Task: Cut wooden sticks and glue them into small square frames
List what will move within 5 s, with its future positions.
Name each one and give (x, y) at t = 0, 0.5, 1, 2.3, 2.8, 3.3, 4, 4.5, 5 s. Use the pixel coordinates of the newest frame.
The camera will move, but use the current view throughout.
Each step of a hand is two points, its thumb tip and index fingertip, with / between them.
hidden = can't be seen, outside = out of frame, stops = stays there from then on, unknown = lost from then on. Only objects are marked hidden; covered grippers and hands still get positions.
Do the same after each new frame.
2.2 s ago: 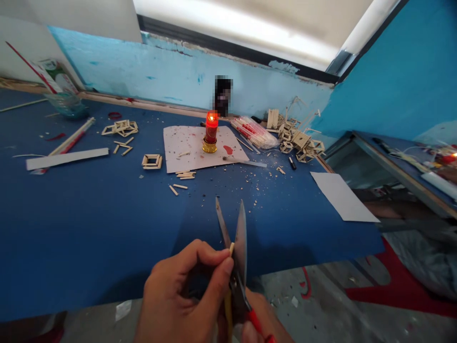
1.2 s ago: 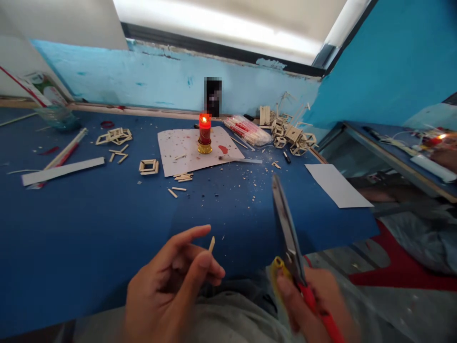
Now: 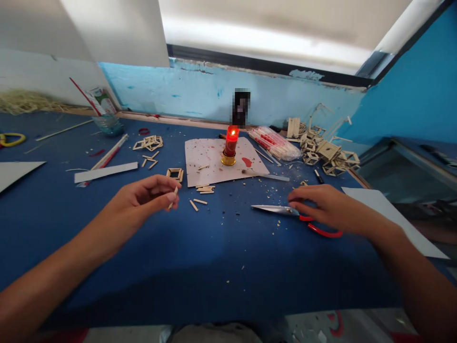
scissors with red and yellow handles: hidden (288, 197) (298, 213) hidden hidden hidden hidden (281, 307) (281, 315)
short wooden stick: (201, 201) (201, 201) (204, 201) (278, 277) (285, 275) (284, 264) (277, 262) (281, 271) (276, 271)
left hand: (181, 193)/(178, 191) (190, 195)/(194, 200) (202, 197)/(203, 205) (259, 277)/(275, 289) (268, 282)/(293, 289) (268, 278)/(288, 283) (264, 281)/(283, 293) (268, 293)/(287, 303) (264, 289)/(281, 296)

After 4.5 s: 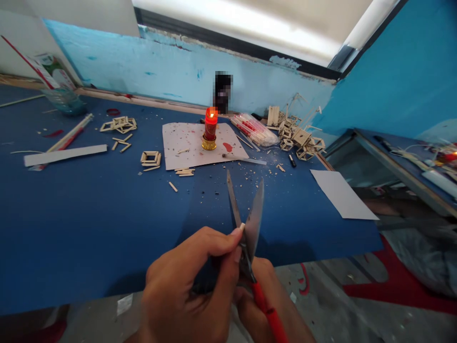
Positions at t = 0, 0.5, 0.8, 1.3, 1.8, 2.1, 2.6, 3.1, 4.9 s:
scissors with red and yellow handles: (245, 261) (243, 265) (242, 268) (246, 249) (302, 214) (278, 214) (260, 244) (237, 271) hidden
short wooden stick: (241, 228) (239, 229) (237, 235) (230, 232) (231, 243) (219, 243) (218, 232) (224, 234) hidden
left hand: (231, 247)/(244, 250) (229, 246)/(241, 247) (229, 251)/(239, 258) (218, 246)/(231, 244) (220, 238)/(231, 247) (226, 241)/(231, 245) (225, 232)/(229, 232) (221, 238)/(224, 246) unknown

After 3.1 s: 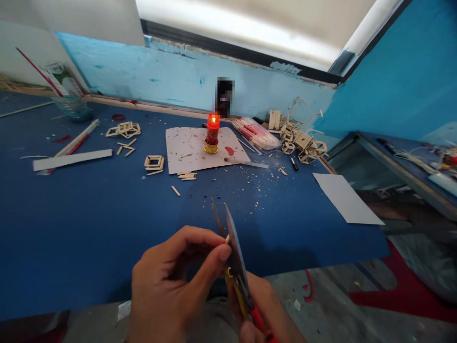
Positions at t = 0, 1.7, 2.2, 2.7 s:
scissors with red and yellow handles: (240, 276) hidden (243, 274) (244, 286)
short wooden stick: (227, 239) hidden (234, 238) (237, 254)

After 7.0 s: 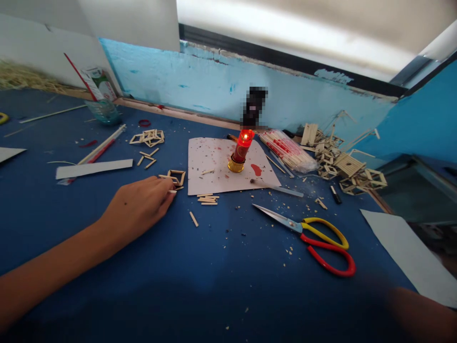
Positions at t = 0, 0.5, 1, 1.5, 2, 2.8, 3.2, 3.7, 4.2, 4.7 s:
short wooden stick: (179, 189) (179, 189) (211, 192) (259, 195) (253, 206) (251, 208) (250, 209) (249, 209) (247, 211) (246, 213)
short wooden stick: hidden (169, 171) (174, 184) (242, 209) (245, 215) stops

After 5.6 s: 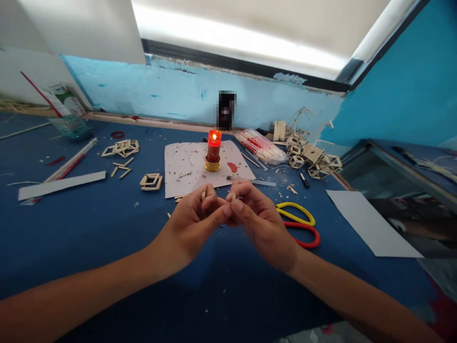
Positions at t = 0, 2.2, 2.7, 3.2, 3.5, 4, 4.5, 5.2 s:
scissors with red and yellow handles: (275, 215) (247, 309) (264, 250) (274, 215) (265, 205) stops
short wooden stick: (233, 198) hidden (229, 284) (230, 272) (238, 227) (228, 188) (221, 195) (218, 196)
short wooden stick: (204, 195) hidden hidden (186, 292) (201, 227) (205, 196) (213, 197) (214, 199)
right hand: (230, 202)/(229, 202) (226, 322)/(226, 338) unknown

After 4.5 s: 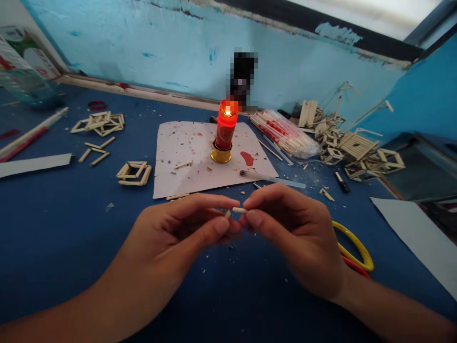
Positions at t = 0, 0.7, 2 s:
left hand: (240, 217)/(246, 209) (241, 225)/(238, 218) (241, 227)/(234, 222)
right hand: (242, 214)/(244, 211) (240, 216)/(244, 219) (234, 220)/(237, 225)

